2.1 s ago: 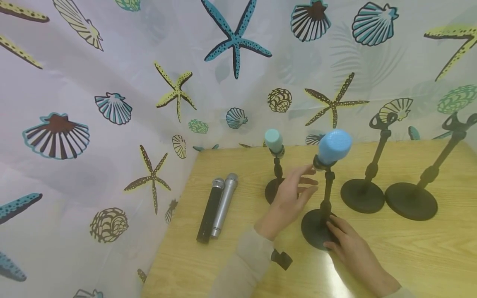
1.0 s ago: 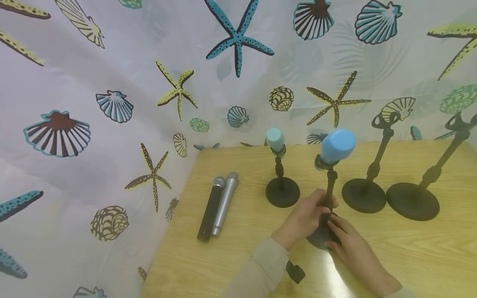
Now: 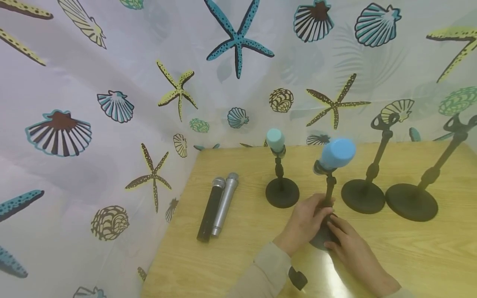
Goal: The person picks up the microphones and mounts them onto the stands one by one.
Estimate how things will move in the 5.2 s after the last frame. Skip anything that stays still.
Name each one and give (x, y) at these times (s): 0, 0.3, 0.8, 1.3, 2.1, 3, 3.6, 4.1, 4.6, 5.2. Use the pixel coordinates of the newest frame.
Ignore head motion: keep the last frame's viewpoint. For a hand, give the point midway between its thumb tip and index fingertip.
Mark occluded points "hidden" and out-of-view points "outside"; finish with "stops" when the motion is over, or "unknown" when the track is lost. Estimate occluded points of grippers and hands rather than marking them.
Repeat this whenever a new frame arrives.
blue microphone: (335, 156) (334, 159) (333, 163) (333, 165) (332, 170) (333, 170) (332, 170) stops
left hand: (330, 201) (328, 201) (328, 199) (329, 197) (328, 198) (330, 198) (331, 190) (332, 192) (331, 201) (332, 203)

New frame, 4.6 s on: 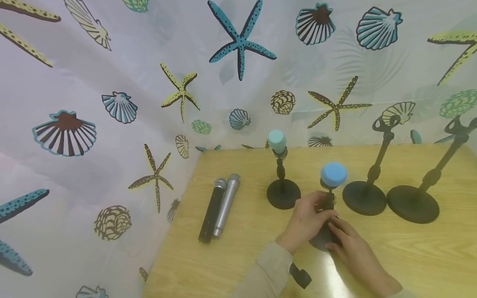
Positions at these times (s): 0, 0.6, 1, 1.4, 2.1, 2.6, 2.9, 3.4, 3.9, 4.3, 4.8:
blue microphone: (333, 175) (333, 176) (333, 176) (332, 179) (332, 180) (332, 179) (333, 179) (333, 180) (331, 170) (329, 161) (329, 149)
black microphone stand: (328, 211) (328, 211) (328, 211) (328, 211) (328, 211) (327, 212) (328, 212) (327, 212) (325, 205) (325, 194) (325, 182)
left hand: (332, 203) (334, 205) (332, 204) (332, 204) (331, 205) (332, 209) (333, 208) (319, 228) (316, 225) (316, 216) (316, 205)
right hand: (325, 230) (325, 230) (325, 230) (325, 230) (325, 231) (325, 230) (325, 230) (325, 233) (325, 225) (324, 215) (323, 203)

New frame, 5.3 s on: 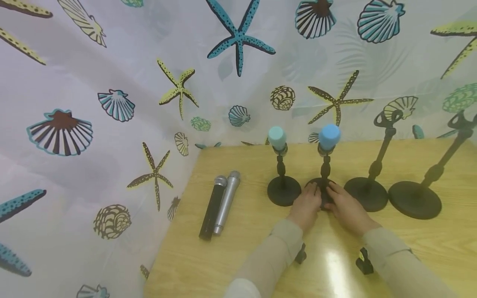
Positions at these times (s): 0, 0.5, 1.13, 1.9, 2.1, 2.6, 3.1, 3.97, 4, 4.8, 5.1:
black microphone stand: (376, 167) (376, 167) (376, 168) (377, 176) (377, 181) (375, 192) (368, 204) (359, 211) stops
left hand: (316, 196) (323, 199) (355, 195) (355, 206) (355, 210) (353, 220) (347, 231) (331, 229) (328, 227) (241, 191) (238, 194)
right hand: (323, 194) (342, 202) (362, 189) (363, 198) (363, 203) (362, 214) (357, 225) (348, 232) stops

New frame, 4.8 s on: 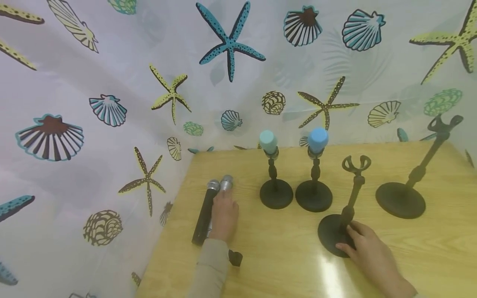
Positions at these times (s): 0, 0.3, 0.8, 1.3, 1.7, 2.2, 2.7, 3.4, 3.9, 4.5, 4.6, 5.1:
silver microphone: (223, 196) (224, 202) (231, 208) (244, 219) (254, 214) (268, 207) (288, 192) (320, 171) (334, 157) (350, 145) (351, 145) (359, 149)
left hand: (234, 195) (231, 197) (236, 201) (248, 205) (259, 200) (271, 197) (290, 187) (320, 168) (334, 153) (350, 143) (352, 144) (353, 154)

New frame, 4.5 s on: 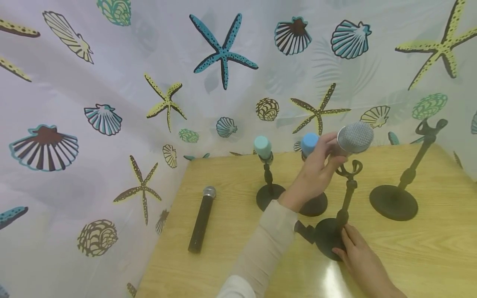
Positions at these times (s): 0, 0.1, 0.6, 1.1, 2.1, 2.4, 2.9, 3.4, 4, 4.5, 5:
silver microphone: (341, 149) (341, 149) (349, 153) (349, 152) (351, 161) (352, 161) (352, 161) (352, 160) (354, 161) (353, 160) (353, 165)
left hand: (340, 148) (342, 148) (344, 158) (346, 161) (344, 165) (341, 168) (332, 183) (345, 210) (346, 214) (345, 210) (345, 209)

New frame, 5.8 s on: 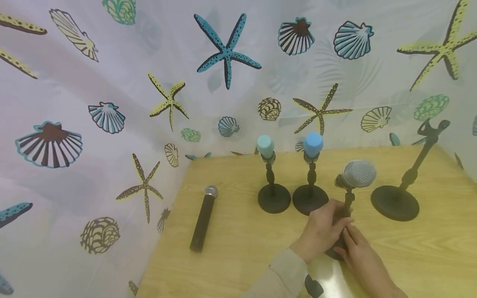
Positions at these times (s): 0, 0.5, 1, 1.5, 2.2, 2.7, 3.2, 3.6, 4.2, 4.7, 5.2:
silver microphone: (354, 176) (352, 182) (351, 186) stops
left hand: (346, 209) (346, 209) (345, 209) (344, 205) (345, 210) (344, 210) (346, 212) (344, 211) (339, 217) (330, 237) (330, 238)

